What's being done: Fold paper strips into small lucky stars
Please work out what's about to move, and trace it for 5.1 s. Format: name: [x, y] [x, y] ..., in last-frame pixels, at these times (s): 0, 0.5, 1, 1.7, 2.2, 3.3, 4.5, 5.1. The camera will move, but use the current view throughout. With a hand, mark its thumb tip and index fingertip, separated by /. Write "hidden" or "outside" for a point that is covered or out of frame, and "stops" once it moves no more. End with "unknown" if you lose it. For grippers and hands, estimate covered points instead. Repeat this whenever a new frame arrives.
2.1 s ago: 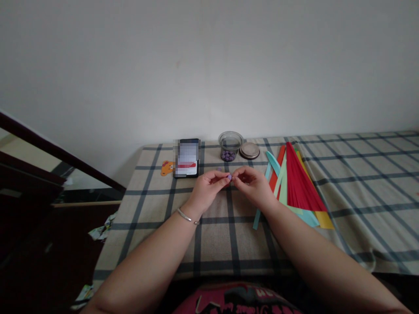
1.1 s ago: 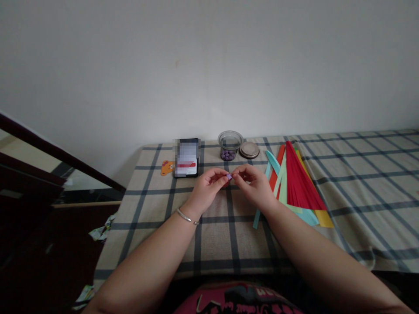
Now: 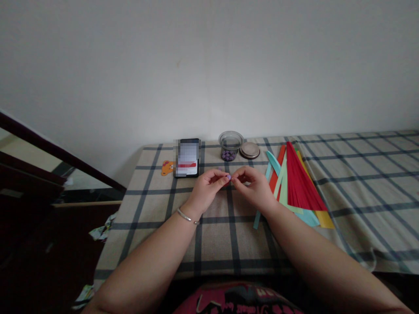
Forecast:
small purple paper star: [228, 177] [230, 178] [229, 175] [229, 177] [229, 178] [240, 145] hidden hidden
bunch of light blue paper strips: [278, 185] [278, 185] [278, 185] [278, 185] [278, 185] [278, 185] [271, 161] [261, 159]
left hand: [230, 178]/[228, 176] [231, 180]/[228, 178] [228, 176]/[228, 172] [226, 176]/[227, 176] [225, 177]/[227, 178] [221, 175]/[223, 169] [223, 176]/[225, 172] [223, 176]/[225, 172]
right hand: [232, 179]/[233, 181] [232, 178]/[233, 180] [234, 176]/[232, 174] [233, 177]/[231, 178] [232, 177]/[230, 177] [238, 146]/[242, 147] [265, 160]/[268, 154] [265, 162]/[261, 158]

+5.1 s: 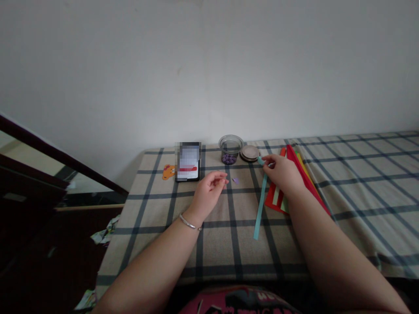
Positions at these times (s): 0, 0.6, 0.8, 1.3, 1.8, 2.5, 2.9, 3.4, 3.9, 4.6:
bunch of light blue paper strips: [262, 162] [228, 178] [229, 181] [246, 200] [246, 200] [244, 204] [244, 204] [245, 205] stops
single light blue paper strip: hidden hidden hidden hidden hidden hidden hidden hidden [242, 202] [248, 196]
left hand: [224, 180]/[226, 176] [228, 181]/[228, 173] [225, 178]/[225, 175] [221, 175]/[218, 168] [224, 177]/[223, 173] [230, 182]/[229, 177] [230, 182]/[229, 178] [230, 182]/[228, 178] [229, 181]/[230, 177] [220, 177]/[221, 173]
right hand: [266, 166]/[262, 161] [236, 182]/[234, 181] [232, 184]/[232, 182] [232, 184]/[227, 185] [232, 182]/[231, 184] [229, 185]/[229, 183] [228, 186]/[229, 183] [228, 186]/[228, 183] [232, 181]/[230, 182] [241, 168]/[244, 171]

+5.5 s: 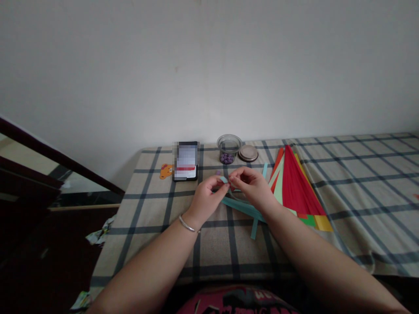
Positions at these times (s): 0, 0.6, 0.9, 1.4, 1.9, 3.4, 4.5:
single light blue paper strip: [231, 192] [212, 191] [226, 187] [227, 190] [220, 204] [216, 202] [221, 188]
left hand: [230, 184]/[231, 184] [213, 172]/[215, 176] [231, 189]/[231, 187] [232, 193]/[231, 187] [226, 184]/[231, 182] [231, 183]/[228, 181] [225, 178]/[223, 175]
right hand: [229, 178]/[231, 180] [233, 172]/[232, 174] [232, 179]/[229, 174] [235, 183]/[238, 188] [234, 183]/[239, 189] [229, 184]/[231, 183] [232, 183]/[230, 184]

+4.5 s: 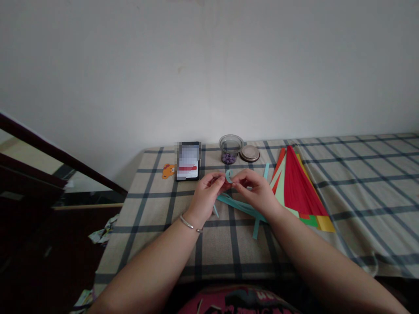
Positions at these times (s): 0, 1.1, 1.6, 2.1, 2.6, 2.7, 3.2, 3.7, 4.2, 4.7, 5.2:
single light blue paper strip: [223, 188] [227, 183] [227, 182] [228, 181] [229, 179] [229, 180] [229, 180] [231, 183] [229, 180] [224, 198] [229, 183]
left hand: [227, 178]/[224, 176] [229, 181]/[229, 180] [230, 185]/[234, 178] [230, 185]/[229, 178] [227, 181]/[228, 176] [227, 181]/[229, 176] [225, 181]/[227, 177] [228, 183]/[228, 174] [230, 182]/[224, 179] [236, 184]/[230, 182] [234, 183]/[232, 182]
right hand: [233, 183]/[232, 184] [236, 184]/[231, 181] [233, 183]/[231, 178] [232, 183]/[230, 178] [232, 181]/[230, 180] [234, 179]/[231, 180] [232, 179]/[232, 180] [232, 181]/[233, 183] [241, 173]/[242, 179] [234, 178]/[238, 183] [235, 177]/[239, 183]

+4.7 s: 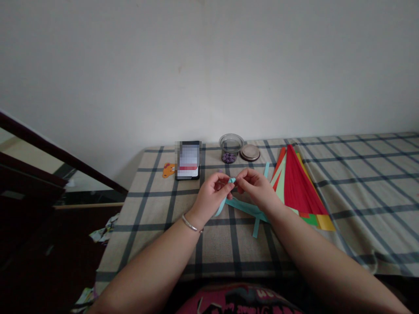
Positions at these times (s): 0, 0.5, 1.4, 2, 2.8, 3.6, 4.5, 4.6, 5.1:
single light blue paper strip: [225, 197] [229, 182] [230, 182] [230, 182] [231, 181] [231, 182] [230, 179] [228, 180] [219, 199]
left hand: [236, 183]/[230, 182] [235, 182]/[232, 181] [235, 183]/[233, 181] [234, 182]/[234, 180] [232, 181]/[232, 179] [233, 183]/[235, 178] [228, 179]/[228, 180] stops

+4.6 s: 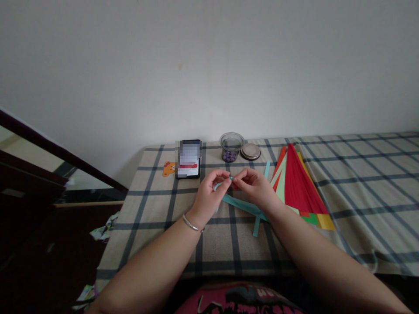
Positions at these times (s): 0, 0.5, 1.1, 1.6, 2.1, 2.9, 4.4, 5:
single light blue paper strip: [228, 179] [220, 197] [220, 199] [232, 185] [228, 180] [229, 177] [245, 168] [258, 165]
left hand: [230, 180]/[229, 176] [230, 178]/[229, 175] [235, 184]/[234, 182] [232, 183]/[237, 180] [228, 181]/[230, 175] [226, 179]/[226, 175] [233, 185]/[232, 180] [234, 183]/[234, 179]

